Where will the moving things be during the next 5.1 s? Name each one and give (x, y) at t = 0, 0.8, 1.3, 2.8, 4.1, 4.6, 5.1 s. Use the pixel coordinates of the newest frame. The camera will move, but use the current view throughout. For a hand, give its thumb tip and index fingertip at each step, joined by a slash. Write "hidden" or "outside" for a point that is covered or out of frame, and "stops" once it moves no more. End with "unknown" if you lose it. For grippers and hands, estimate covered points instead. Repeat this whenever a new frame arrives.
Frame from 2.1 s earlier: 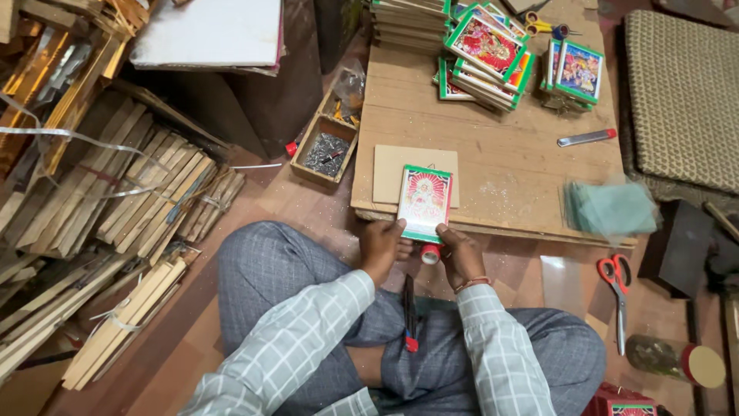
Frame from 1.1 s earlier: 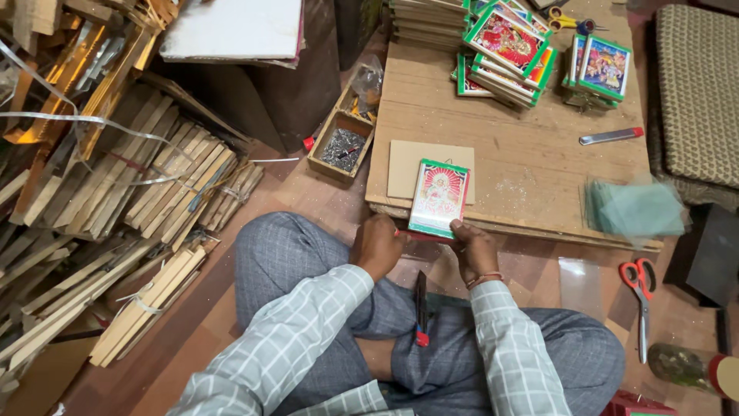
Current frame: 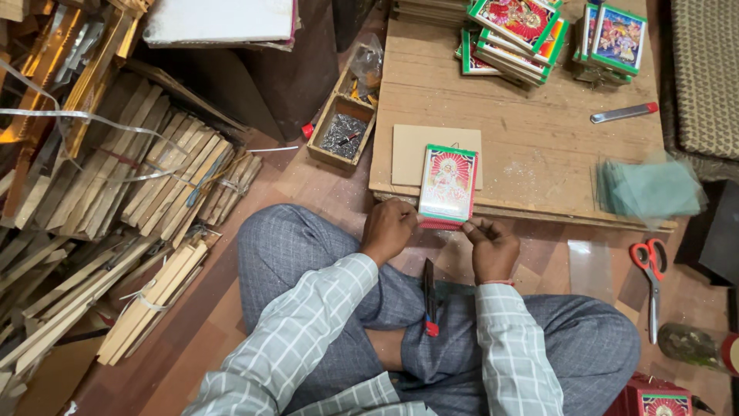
small framed deity picture with green and red edges: (448, 185) (446, 186) (448, 187) (468, 208) (456, 161) stops
small roll of red tape: hidden hidden hidden (472, 269) hidden (488, 181) hidden
left hand: (421, 216)/(413, 219) (423, 218)/(418, 223) (423, 220)/(421, 225) (435, 186)/(431, 169) (448, 142)/(447, 144) (445, 143)/(443, 147) (452, 137)/(442, 145)
right hand: (468, 226)/(471, 221) (473, 225)/(476, 214) (432, 218)/(473, 211) (483, 244)/(487, 231) (477, 165)/(477, 161) (479, 157)/(481, 161) (473, 168)/(482, 151)

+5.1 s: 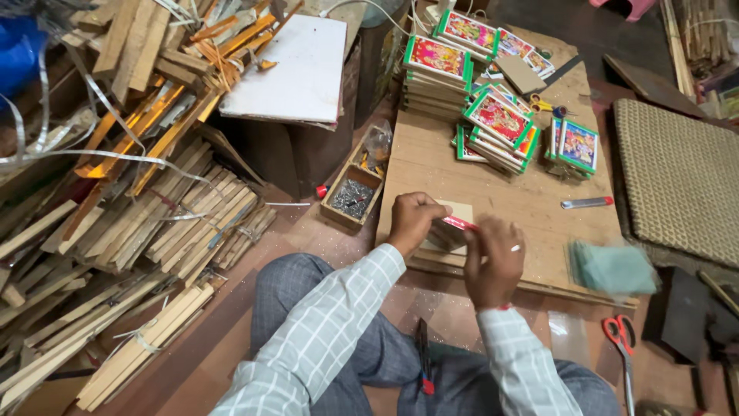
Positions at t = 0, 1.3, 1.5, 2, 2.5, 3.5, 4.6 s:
small framed deity picture with green and red edges: (453, 230) (445, 228) (448, 227) (440, 255) (431, 250) (444, 257) (441, 254)
left hand: (448, 208)/(440, 214) (434, 220)/(437, 213) (440, 215)/(444, 210) (455, 322)/(463, 306) (451, 306)/(449, 295) (405, 274)/(404, 270) (406, 265)/(400, 264)
right hand: (468, 236)/(476, 222) (461, 231)/(462, 225) (467, 230)/(467, 225) (469, 268)/(460, 270) (458, 266)/(450, 267) (471, 271)/(469, 274) (469, 290)/(475, 285)

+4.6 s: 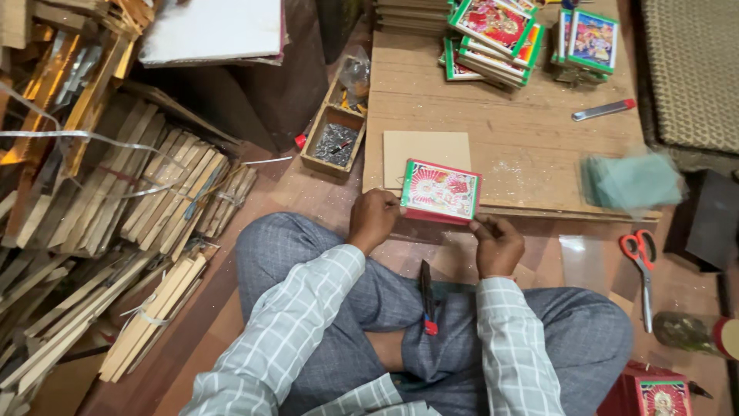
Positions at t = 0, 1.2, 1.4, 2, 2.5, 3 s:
small framed deity picture with green and red edges: (440, 192) (440, 194) (439, 195) (441, 194) (452, 191) (439, 170)
left hand: (403, 208)/(397, 208) (402, 210)/(396, 213) (403, 211)/(396, 212) (404, 212)/(399, 216) (421, 217)/(418, 222) (425, 164)/(425, 144)
right hand: (473, 225)/(479, 219) (475, 224)/(479, 218) (477, 224)/(481, 214) (435, 210)/(459, 218) (430, 208)/(431, 204) (462, 173)/(463, 174)

